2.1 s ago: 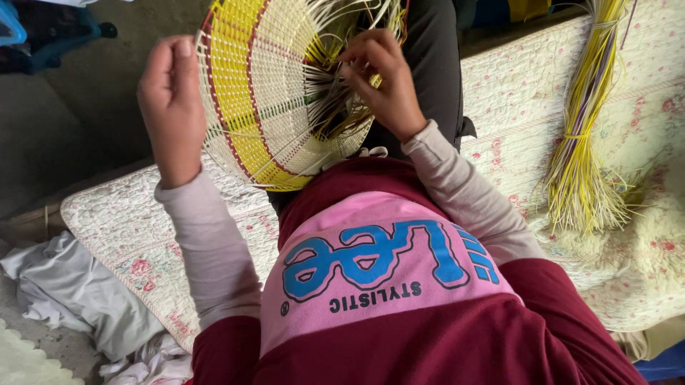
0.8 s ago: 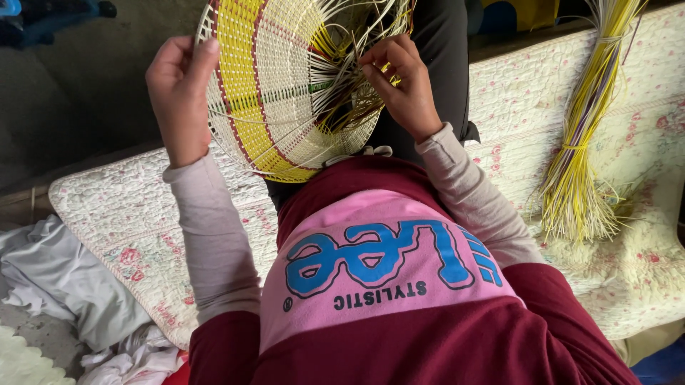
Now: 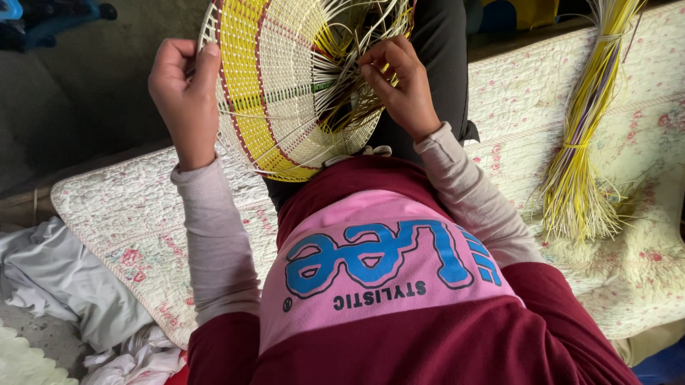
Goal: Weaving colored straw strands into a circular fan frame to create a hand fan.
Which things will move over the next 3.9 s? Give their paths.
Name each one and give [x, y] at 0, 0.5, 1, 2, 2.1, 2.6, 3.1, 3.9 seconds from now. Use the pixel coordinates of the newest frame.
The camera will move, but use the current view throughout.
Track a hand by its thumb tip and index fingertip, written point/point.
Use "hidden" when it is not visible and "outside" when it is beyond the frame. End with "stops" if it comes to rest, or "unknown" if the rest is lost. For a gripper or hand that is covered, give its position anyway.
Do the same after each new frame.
round yellow and cream woven straw fan: [302, 79] [302, 80] [302, 79] [326, 41] [341, 49] [359, 48] [401, 20] [376, 22]
left hand: [211, 44]/[206, 61] [239, 53]/[232, 57] [232, 52]/[224, 64] [274, 78]/[263, 56] [301, 91]/[296, 75] [332, 107]/[329, 105] [272, 98]/[285, 92] [330, 112]/[329, 68]
right hand: [364, 66]/[362, 66] [361, 68]/[359, 68] [363, 66]/[361, 66] [397, 92]/[407, 58] [407, 91]/[418, 57] [420, 92]/[434, 56] [439, 84]/[454, 49] [420, 86]/[434, 55]

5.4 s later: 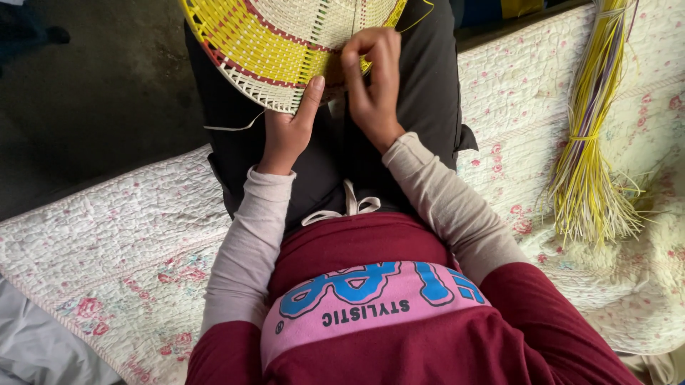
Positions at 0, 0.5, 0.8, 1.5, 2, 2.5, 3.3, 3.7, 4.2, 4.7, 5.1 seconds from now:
round yellow and cream woven straw fan: [294, 41] [297, 44] [304, 44] [300, 47] [308, 49] [309, 51] [300, 50] [289, 49] [308, 49] [295, 48] [304, 48]
left hand: [321, 84]/[316, 63] [325, 90]/[318, 75] [326, 91]/[322, 77] [327, 89]/[320, 72] [328, 90]/[320, 74] [332, 90]/[327, 76] [326, 84]/[324, 75] [330, 90]/[322, 76] [334, 97]/[326, 85] [329, 88]/[322, 81] [329, 92]/[326, 91]
right hand: [353, 50]/[349, 59] [338, 53]/[337, 42] [343, 54]/[343, 58] [359, 45]/[356, 44] [347, 53]/[345, 56] [378, 28]/[381, 41] [395, 18]/outside [317, 86]/[316, 77] [324, 81]/[327, 80] [318, 79]/[318, 66] [315, 83]/[316, 83]

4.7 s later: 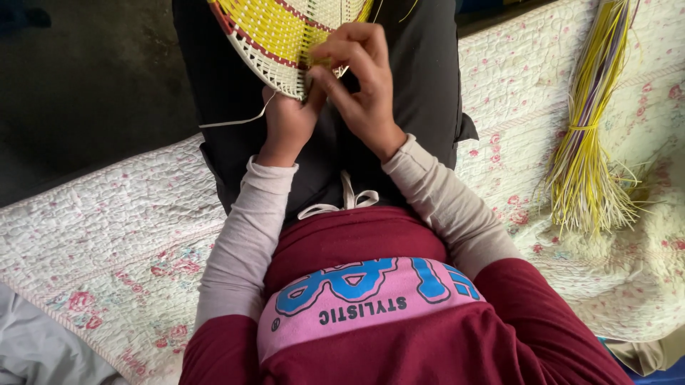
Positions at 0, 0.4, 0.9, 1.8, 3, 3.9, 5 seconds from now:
round yellow and cream woven straw fan: [289, 32] [298, 32] [301, 29] [291, 34] [294, 38] [290, 39] [257, 33]
left hand: [325, 75]/[318, 68] [325, 80]/[321, 79] [324, 82]/[325, 77] [318, 72]/[305, 45] [321, 77]/[316, 56] [317, 75]/[315, 58] [253, 49]/[244, 17]
right hand: [314, 65]/[314, 51] [310, 70]/[312, 70] [321, 54]/[321, 61] [335, 31]/[335, 24] [343, 37]/[343, 38] [342, 33]/[340, 36] [309, 71]/[305, 42]

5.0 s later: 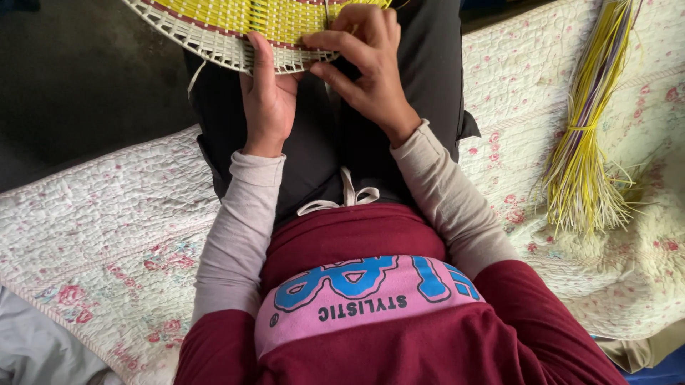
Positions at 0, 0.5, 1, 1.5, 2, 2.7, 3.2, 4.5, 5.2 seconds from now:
round yellow and cream woven straw fan: [257, 24] [271, 25] [203, 25] [216, 28] [220, 29] [224, 29] [217, 29] [223, 26] [213, 24]
left hand: [253, 41]/[243, 7] [256, 37]/[260, 38] [265, 33]/[260, 10] [279, 37]/[274, 8] [280, 41]/[276, 15] [281, 41]/[275, 11] [284, 45]/[274, 20] [282, 56]/[283, 56] [274, 54]/[270, 50]
right hand: [311, 64]/[307, 34] [330, 37]/[331, 39] [324, 48]/[324, 34] [317, 48]/[322, 48] [328, 35]/[336, 40] [326, 44]/[333, 42] [316, 60]/[312, 39] outside/[384, 7] outside/[405, 1]

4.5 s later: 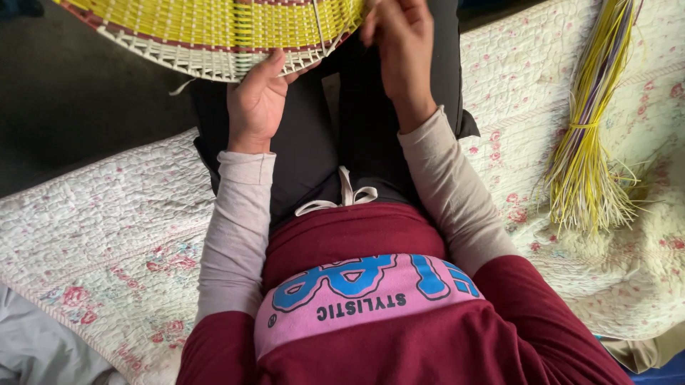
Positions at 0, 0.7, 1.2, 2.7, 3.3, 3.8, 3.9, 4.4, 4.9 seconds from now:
round yellow and cream woven straw fan: [219, 30] [210, 28] [217, 30] [413, 8] [366, 37] [382, 41] [381, 42] [384, 44] [378, 47]
left hand: [279, 59]/[280, 59] [271, 57]/[267, 53] [271, 56]/[271, 56] [208, 29]/outside [367, 122]/[363, 103] [369, 123]/[374, 101] stops
right hand: [378, 0]/[381, 9] outside/[401, 2] outside/[403, 3] [389, 38]/[401, 13] [391, 154]/[389, 114] [405, 95]/[412, 53] [406, 81]/[410, 40] [404, 131]/[406, 93] [439, 75]/[407, 55]

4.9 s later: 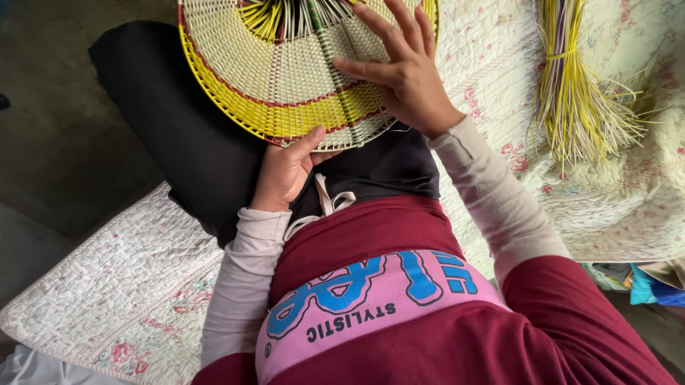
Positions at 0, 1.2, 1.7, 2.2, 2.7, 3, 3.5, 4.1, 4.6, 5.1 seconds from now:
round yellow and cream woven straw fan: [305, 59] [245, 68] [258, 71] [285, 65] [298, 64] [308, 63] [291, 73] [301, 72] [288, 78] [298, 83]
left hand: [322, 133]/[318, 110] [308, 130]/[286, 94] [312, 129]/[287, 98] [280, 109]/[272, 109] [244, 117]/[235, 104] [287, 134]/[271, 109] [283, 151]/[286, 137] [273, 125]/[280, 136] [265, 134]/[265, 140] [276, 135]/[275, 139]
right hand: [377, 67]/[334, 60] [340, 108]/[343, 84] [338, 110]/[340, 93] [336, 114]/[337, 102] [344, 119]/[341, 97] [344, 121]/[344, 88] [343, 126]/[343, 93] [339, 133]/[344, 104] [344, 127]/[355, 103] [335, 135]/[349, 116]

